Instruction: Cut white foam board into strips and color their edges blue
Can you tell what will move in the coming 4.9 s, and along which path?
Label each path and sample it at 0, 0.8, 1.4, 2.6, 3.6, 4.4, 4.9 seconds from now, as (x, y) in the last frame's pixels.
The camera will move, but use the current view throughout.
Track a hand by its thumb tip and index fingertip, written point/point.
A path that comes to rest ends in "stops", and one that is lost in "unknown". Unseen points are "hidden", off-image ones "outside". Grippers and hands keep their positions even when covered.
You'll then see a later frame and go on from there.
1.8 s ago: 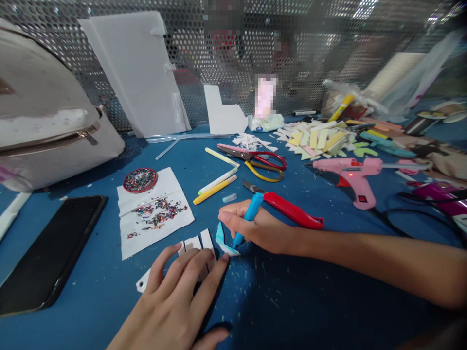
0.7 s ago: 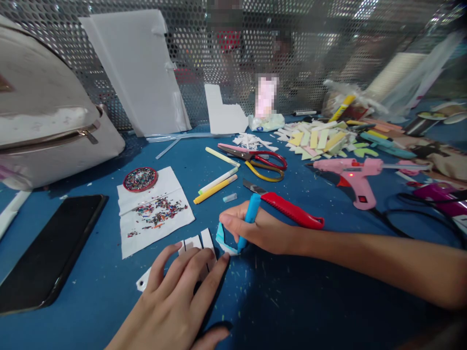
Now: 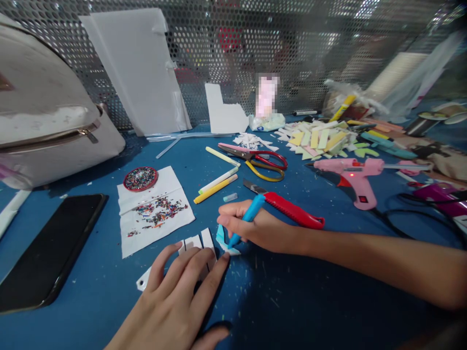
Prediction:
blue marker pen: (247, 219) (246, 220) (247, 221) (279, 194) (278, 194) (294, 271) (286, 290)
small blue-colored foam tail piece: (224, 244) (224, 245) (224, 245) (227, 246) (239, 243) (231, 279) (229, 286)
left hand: (230, 322)/(227, 260) (230, 324)/(227, 262) (231, 323)/(228, 261) (218, 241)/(224, 220) (226, 248)/(227, 244) (224, 286)/(218, 291) (222, 294)/(213, 301)
right hand: (210, 223)/(237, 230) (211, 227)/(237, 232) (213, 223)/(237, 235) (271, 166)/(259, 194) (270, 167)/(257, 191) (261, 265)/(254, 277) (253, 304)/(251, 295)

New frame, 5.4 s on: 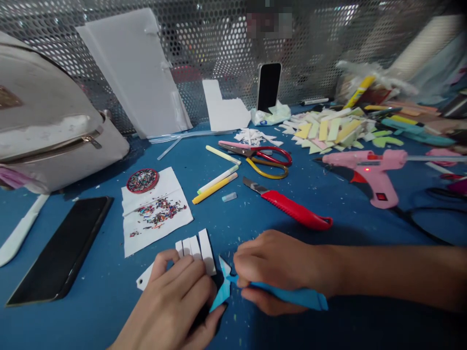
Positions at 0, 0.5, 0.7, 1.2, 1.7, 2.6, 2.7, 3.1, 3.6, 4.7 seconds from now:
blue marker pen: (277, 292) (276, 277) (277, 286) (278, 282) (280, 286) (278, 275) (278, 286) (278, 284) (278, 278) (279, 289)
right hand: (244, 292)/(248, 289) (245, 277)/(251, 285) (246, 283)/(252, 290) (248, 286)/(253, 293) (250, 289)/(256, 296) (248, 277)/(254, 282) (249, 278)/(255, 283) (248, 276)/(255, 281) (249, 279)/(255, 284) (246, 282)/(253, 286)

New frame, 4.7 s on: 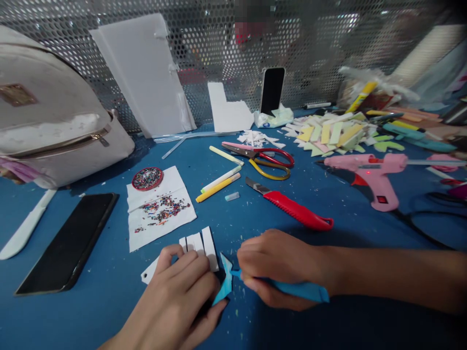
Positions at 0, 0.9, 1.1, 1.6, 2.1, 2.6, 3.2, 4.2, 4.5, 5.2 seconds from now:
blue marker pen: (280, 285) (277, 276) (277, 277) (275, 269) (275, 274) (282, 240) (288, 245) (285, 264) (286, 270) (289, 277)
small blue-colored foam tail piece: (227, 282) (227, 282) (227, 282) (226, 282) (227, 282) (237, 296) (242, 301) (243, 303) (243, 303) (245, 306)
left hand: (220, 288)/(213, 300) (219, 290)/(213, 301) (220, 290)/(213, 300) (219, 289)/(213, 298) (219, 289)/(213, 298) (224, 304)/(217, 304) (229, 313)/(220, 304) (230, 315)/(219, 306) stops
right hand: (249, 277)/(255, 282) (246, 273)/(255, 276) (247, 271)/(255, 275) (246, 269)/(253, 273) (246, 268)/(250, 271) (257, 237)/(238, 242) (250, 254)/(254, 256) (243, 266)/(271, 267) (245, 271)/(269, 271) (249, 284)/(270, 278)

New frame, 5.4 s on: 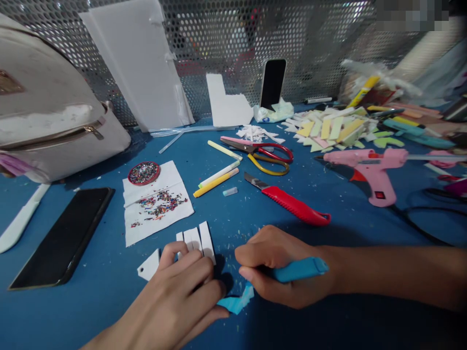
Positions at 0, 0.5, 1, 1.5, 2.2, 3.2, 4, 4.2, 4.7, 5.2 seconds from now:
blue marker pen: (286, 274) (285, 273) (285, 257) (286, 261) (290, 262) (286, 256) (279, 259) (281, 266) (280, 261) (281, 260)
small blue-colored foam tail piece: (242, 300) (242, 301) (242, 298) (242, 297) (241, 297) (238, 293) (232, 286) stops
left hand: (228, 309)/(219, 301) (229, 310)/(221, 298) (229, 313)/(223, 297) (228, 310)/(222, 298) (228, 310)/(223, 298) (225, 304)/(221, 300) (224, 296)/(216, 302) stops
right hand: (246, 280)/(269, 276) (246, 278)/(267, 273) (245, 270)/(270, 263) (244, 263)/(269, 261) (244, 262)/(271, 261) (244, 263)/(270, 259) (245, 267)/(264, 266) (246, 266)/(266, 265) (246, 265)/(265, 264) (245, 260)/(265, 259)

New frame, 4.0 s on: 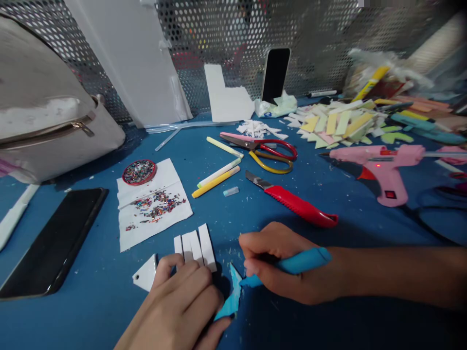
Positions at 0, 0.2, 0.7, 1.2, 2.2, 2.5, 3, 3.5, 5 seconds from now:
blue marker pen: (285, 268) (287, 275) (287, 271) (287, 269) (291, 291) (288, 274) (290, 278) stops

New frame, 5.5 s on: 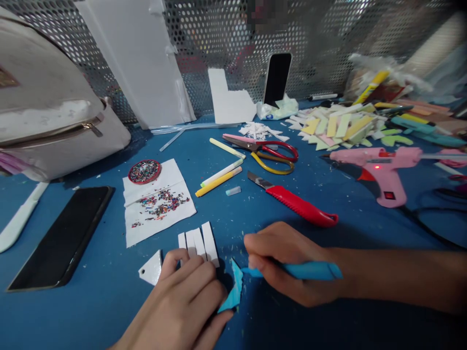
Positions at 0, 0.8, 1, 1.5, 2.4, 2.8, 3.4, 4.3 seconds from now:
blue marker pen: (292, 271) (295, 286) (295, 288) (293, 285) (291, 287) (294, 297) (306, 217) (309, 210)
small blue-colored foam tail piece: (236, 291) (236, 291) (236, 291) (235, 291) (235, 292) (235, 292) (245, 276) (248, 238)
left hand: (228, 301)/(224, 308) (229, 301)/(224, 306) (228, 301)/(223, 307) (229, 301)/(223, 306) (228, 301)/(222, 309) (227, 301)/(223, 309) (231, 276)/(219, 266) (227, 239)/(225, 200)
right hand: (255, 272)/(276, 272) (255, 275)/(276, 276) (254, 276)/(276, 277) (256, 282)/(277, 281) (253, 290)/(276, 285) (253, 290)/(276, 286) (275, 192)/(276, 213) (288, 185)/(281, 207)

